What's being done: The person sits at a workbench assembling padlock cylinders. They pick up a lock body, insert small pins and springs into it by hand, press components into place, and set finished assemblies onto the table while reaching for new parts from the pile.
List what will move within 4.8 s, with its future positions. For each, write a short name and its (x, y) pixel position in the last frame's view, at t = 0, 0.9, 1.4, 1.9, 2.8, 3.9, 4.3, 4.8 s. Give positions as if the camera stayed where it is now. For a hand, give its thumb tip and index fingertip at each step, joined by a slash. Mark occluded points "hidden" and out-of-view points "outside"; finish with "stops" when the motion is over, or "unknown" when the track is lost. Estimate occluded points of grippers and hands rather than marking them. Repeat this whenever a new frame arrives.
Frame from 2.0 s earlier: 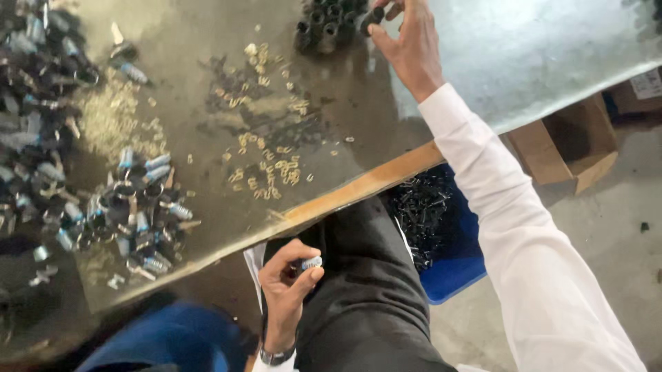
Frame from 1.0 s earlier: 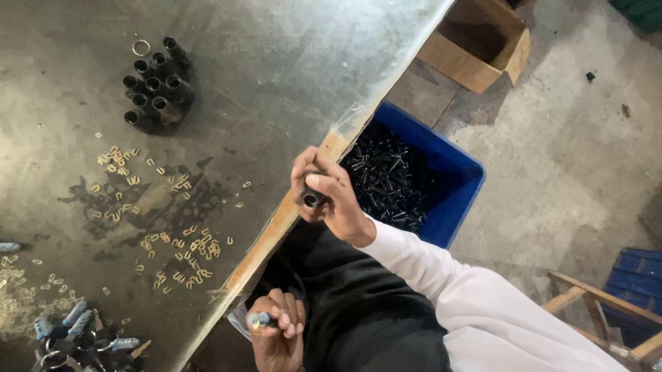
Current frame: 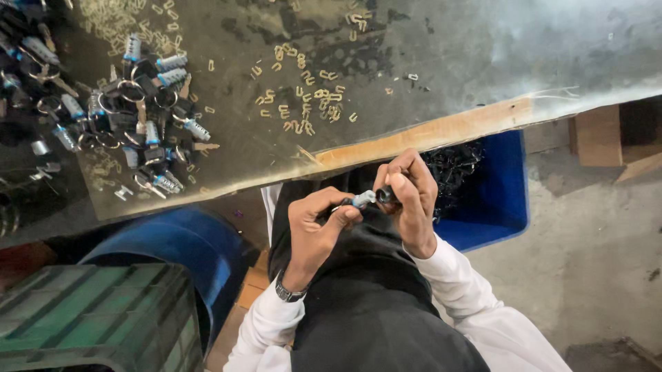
silver and blue lock cylinder with key: (195, 129) (195, 129) (181, 111) (344, 204) (359, 188) (356, 182) (350, 188) (355, 200)
left hand: (358, 205)/(356, 204) (190, 143)/(193, 119) (180, 115)/(177, 106) (327, 206)/(308, 173) (320, 181)/(320, 173) (329, 196)/(327, 188) (336, 191)/(330, 185) (347, 203)/(344, 188)
right hand: (395, 173)/(394, 181) (455, 176)/(456, 173) (332, 217)/(331, 212) (330, 210)/(322, 199) (364, 200)/(349, 189) (370, 178)/(354, 187) (367, 183)/(354, 192) (367, 190)/(360, 194)

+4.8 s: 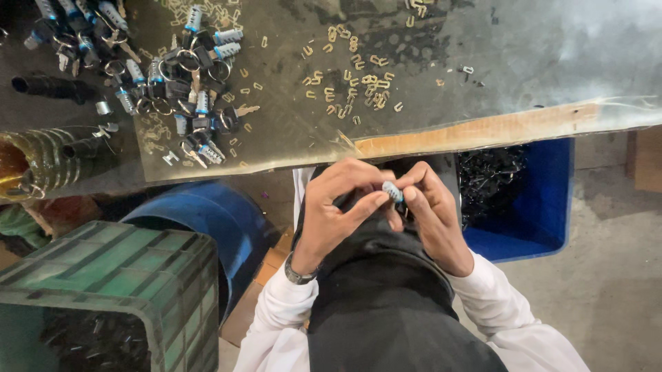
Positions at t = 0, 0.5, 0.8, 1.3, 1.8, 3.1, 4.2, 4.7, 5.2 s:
silver and blue lock cylinder with key: (393, 192) (361, 207) (353, 205) (356, 175) (398, 201) hidden hidden hidden hidden
black tubular lock housing: hidden hidden hidden (493, 133) (434, 196) hidden hidden hidden hidden
silver and blue lock cylinder with key: (225, 51) (225, 51) (225, 51) (225, 51) (225, 51) (225, 51) (403, 207) (404, 197) (402, 191)
left hand: (384, 194)/(384, 179) (367, 212)/(363, 196) (359, 210)/(354, 193) (341, 187)/(363, 161) (386, 207)/(388, 203) (221, 64)/(213, 43) (364, 202)/(359, 196) (382, 198)/(384, 189) (385, 197)/(382, 182)

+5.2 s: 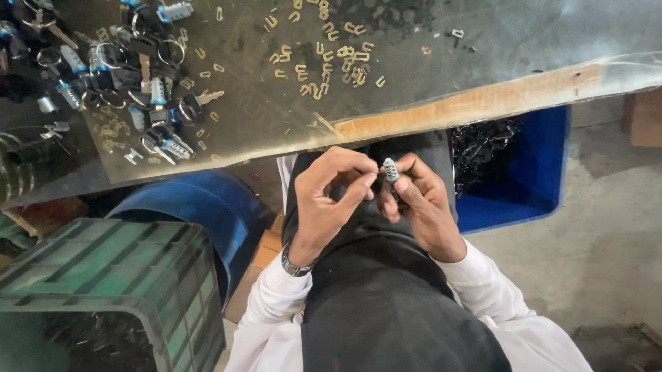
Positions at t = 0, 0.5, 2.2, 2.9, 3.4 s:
silver and blue lock cylinder with key: (390, 170) (393, 170) (344, 176) (379, 183) (393, 186)
black tubular lock housing: hidden hidden hidden (436, 174) (424, 181)
left hand: (372, 178)/(368, 161) (373, 173)/(369, 165) (347, 181)/(357, 167) (367, 191)/(373, 186) (377, 196)/(378, 182)

